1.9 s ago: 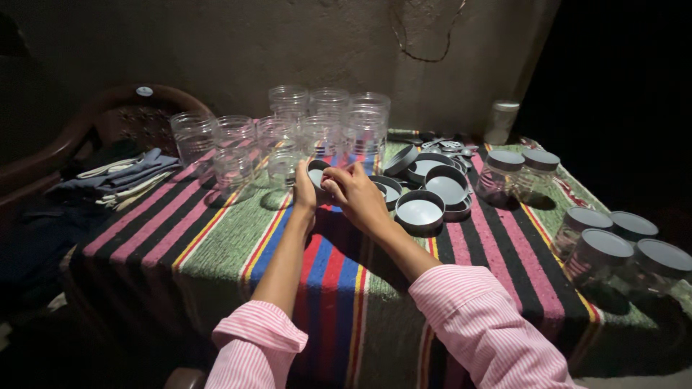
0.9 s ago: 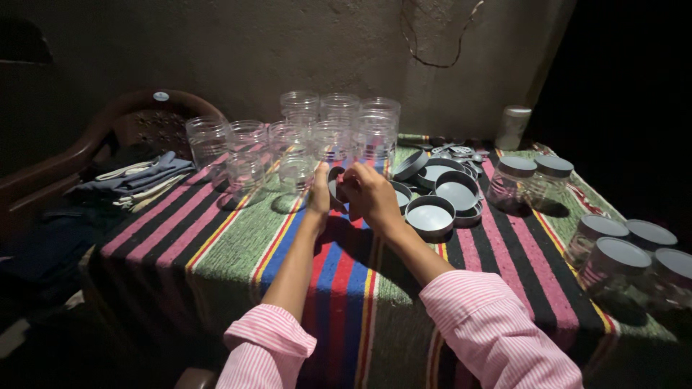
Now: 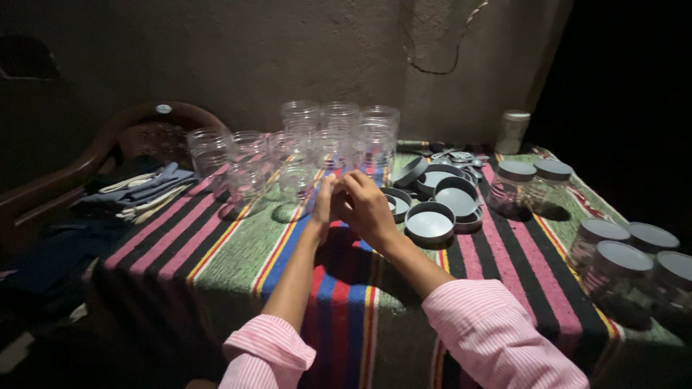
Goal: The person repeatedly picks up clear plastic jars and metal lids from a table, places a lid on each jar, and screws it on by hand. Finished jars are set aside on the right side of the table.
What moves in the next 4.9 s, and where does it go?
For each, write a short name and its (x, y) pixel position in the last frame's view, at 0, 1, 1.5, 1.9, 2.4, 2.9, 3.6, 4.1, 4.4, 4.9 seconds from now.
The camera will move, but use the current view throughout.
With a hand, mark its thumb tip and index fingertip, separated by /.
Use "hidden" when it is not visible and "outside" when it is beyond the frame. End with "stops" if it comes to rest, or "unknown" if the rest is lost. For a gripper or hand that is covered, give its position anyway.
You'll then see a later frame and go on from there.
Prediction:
dark red cloth: (342, 199) (342, 196) (342, 194) (355, 181) (340, 183) (362, 177) (364, 175) (361, 179) (347, 193) (344, 199)
left hand: (330, 174)/(349, 189) (325, 170)/(341, 183) (315, 170)/(333, 177) (329, 172)/(353, 182) (325, 170)/(347, 180) (327, 172)/(349, 191) (327, 170)/(350, 189) (322, 170)/(348, 190) (326, 170)/(348, 183) (331, 171)/(355, 189)
right hand: (337, 201)/(338, 191) (334, 208)/(335, 197) (342, 200)/(341, 183) (364, 180)/(361, 163) (341, 197)/(344, 178) (371, 174)/(367, 162) (372, 177)/(362, 159) (371, 189)/(356, 163) (351, 193)/(341, 174) (345, 196)/(340, 182)

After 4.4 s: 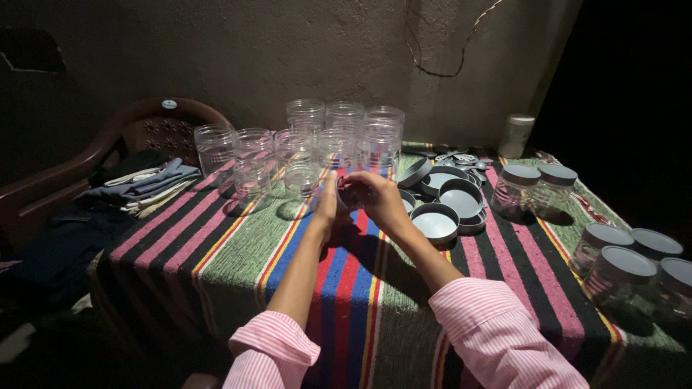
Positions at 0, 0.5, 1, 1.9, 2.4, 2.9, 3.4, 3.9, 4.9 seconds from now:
small grey lid: (345, 194) (344, 200) (338, 197) (352, 184) (339, 185) (342, 185) (339, 193) (353, 176) (367, 178)
small clear plastic jar: (302, 182) (302, 182) (302, 182) (302, 182) (302, 182) (302, 182) (302, 182) (302, 182) (317, 188)
dark red cloth: (353, 194) (349, 201) (342, 201) (361, 176) (353, 197) (350, 200) (345, 200) (379, 205) (379, 206)
left hand: (331, 171)/(353, 185) (336, 172)/(360, 191) (332, 171)/(351, 186) (343, 167)/(366, 171) (322, 164)/(350, 183) (329, 168)/(358, 183) (328, 169)/(351, 185) (364, 180)/(345, 158) (327, 193)/(314, 168)
right hand: (356, 195)/(347, 175) (350, 198)/(345, 184) (341, 211)/(339, 191) (356, 192)/(363, 170) (350, 192)/(351, 186) (344, 207)/(342, 192) (345, 205)/(337, 185) (376, 166)/(382, 190) (364, 186)/(371, 161)

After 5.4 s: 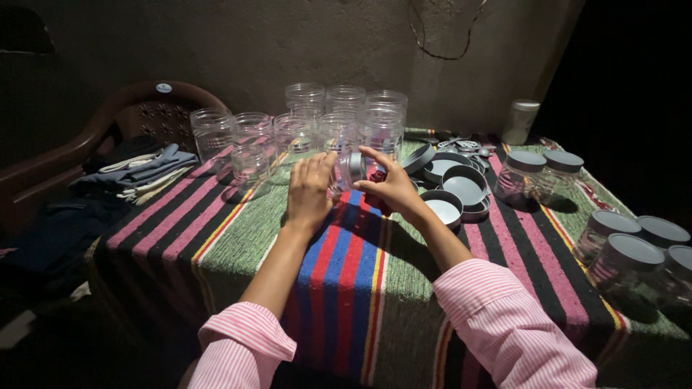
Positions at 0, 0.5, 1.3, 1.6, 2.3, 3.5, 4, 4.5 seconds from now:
small grey lid: (356, 169) (360, 177) (357, 176) (353, 179) (359, 182) (350, 180) (350, 182) (350, 174)
dark red cloth: (377, 192) (378, 195) (377, 203) stops
left hand: (330, 187)/(332, 152) (339, 198)/(340, 157) (323, 164)/(319, 164) (314, 162)/(318, 173) (323, 165)/(316, 161) (305, 159)/(316, 169) (303, 161)/(314, 175) (306, 160)/(312, 167)
right hand: (357, 189)/(362, 153) (355, 177)/(360, 149) (354, 189)/(362, 161) (358, 203)/(356, 158) (362, 169)/(360, 183) (347, 187)/(356, 163) (351, 203)/(348, 160) (350, 178)/(355, 161)

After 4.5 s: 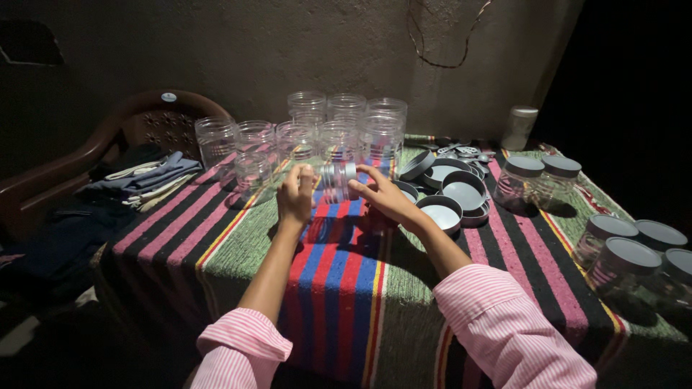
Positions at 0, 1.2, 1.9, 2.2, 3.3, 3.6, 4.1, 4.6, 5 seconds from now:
small grey lid: (351, 179) (349, 188) (358, 182) (347, 196) (360, 201) (355, 208) (353, 206) (351, 183) (366, 173)
small clear plastic jar: (331, 183) (328, 189) (341, 171) (343, 179) (355, 178) (354, 182) (351, 181) (339, 163) (340, 167)
left hand: (308, 166)/(313, 172) (304, 169)/(315, 184) (357, 195)/(317, 149) (346, 207)/(327, 153) (351, 211)/(330, 148) (348, 212)/(338, 155) (347, 212)/(339, 158) (360, 196)/(310, 140) (342, 178)/(312, 154)
right hand: (351, 183)/(356, 166) (352, 212)/(351, 165) (352, 199)/(364, 158) (354, 213)/(352, 158) (362, 214)/(366, 144) (367, 215)/(367, 155) (365, 215)/(360, 152) (361, 193)/(364, 166) (362, 183)/(360, 165)

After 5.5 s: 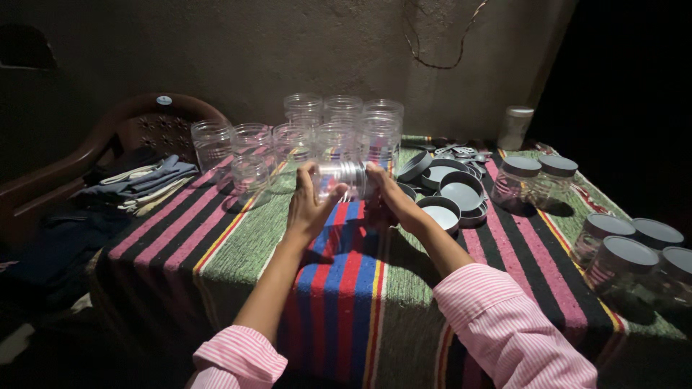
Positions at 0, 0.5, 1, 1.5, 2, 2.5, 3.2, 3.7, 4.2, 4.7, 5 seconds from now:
small grey lid: (364, 180) (359, 184) (366, 174) (356, 182) (354, 184) (349, 187) (368, 194) (356, 183) (364, 179) (460, 155) (514, 164)
small clear plastic jar: (338, 180) (335, 186) (332, 184) (334, 189) (333, 191) (329, 195) (343, 192) (335, 189) (346, 188) (458, 176) (510, 185)
dark red cloth: (379, 212) (373, 213) (381, 207) (378, 212) (377, 213) (378, 216) (385, 216) (374, 211) (375, 210) (465, 216) (513, 219)
left hand: (344, 187)/(314, 160) (341, 187)/(314, 166) (304, 170)/(316, 192) (310, 172)/(318, 192) (310, 172)/(317, 194) (309, 175)/(318, 199) (340, 189)/(320, 172) (311, 171)/(320, 168) (339, 188)/(333, 181) (467, 198)/(446, 164) (512, 200)/(486, 162)
right hand: (374, 165)/(362, 187) (368, 172)/(355, 176) (366, 192)/(366, 154) (364, 203)/(353, 162) (360, 203)/(349, 161) (352, 207)/(344, 162) (368, 172)/(368, 211) (358, 180)/(352, 168) (363, 173)/(366, 155) (495, 149)/(500, 152) (516, 233)/(527, 221)

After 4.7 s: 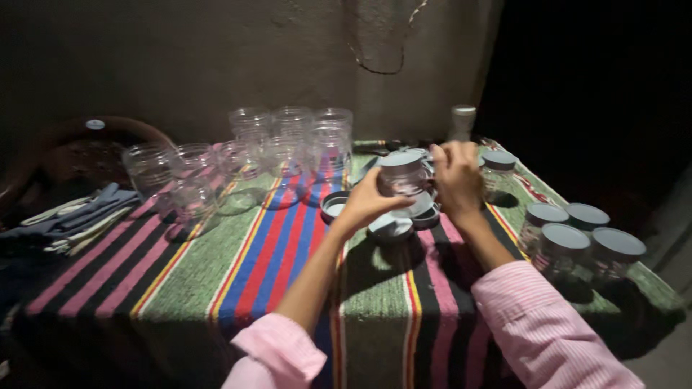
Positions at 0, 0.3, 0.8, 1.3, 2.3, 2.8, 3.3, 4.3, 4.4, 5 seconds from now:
small grey lid: (400, 161) (451, 165) (468, 161) (493, 171) (518, 173) (523, 176) stops
small clear plastic jar: (401, 182) (450, 185) (467, 183) (492, 191) (510, 195) (518, 198) stops
dark red cloth: (416, 218) (462, 216) (489, 201) (523, 184) (533, 169) hidden hidden hidden hidden hidden
large grey lid: (390, 226) (390, 226) (390, 226) (390, 226) (390, 226) (354, 229) (337, 232) (341, 245) stops
large grey lid: (418, 204) (418, 204) (418, 204) (418, 204) (418, 204) (392, 206) (376, 209) (371, 217) stops
large grey lid: (395, 177) (395, 177) (395, 177) (395, 177) (395, 177) (395, 177) (395, 177) (392, 180) (393, 183) (387, 189)
left hand: (412, 202)/(391, 169) (455, 199)/(429, 164) (481, 196)/(443, 163) (493, 199)/(473, 173) (474, 223)/(464, 209) (399, 224)/(390, 212) (381, 226)/(366, 213) (316, 219)/(303, 218) (313, 215)/(301, 219) (310, 210)/(299, 214)
right hand: (433, 152)/(439, 154) (466, 229)/(474, 217) (491, 152)/(508, 145) (491, 185)/(507, 187) (496, 158)/(520, 160) (400, 179)/(408, 181) (413, 197)/(416, 193) (403, 202)/(405, 182) (403, 205)/(406, 189) (397, 190)/(401, 170)

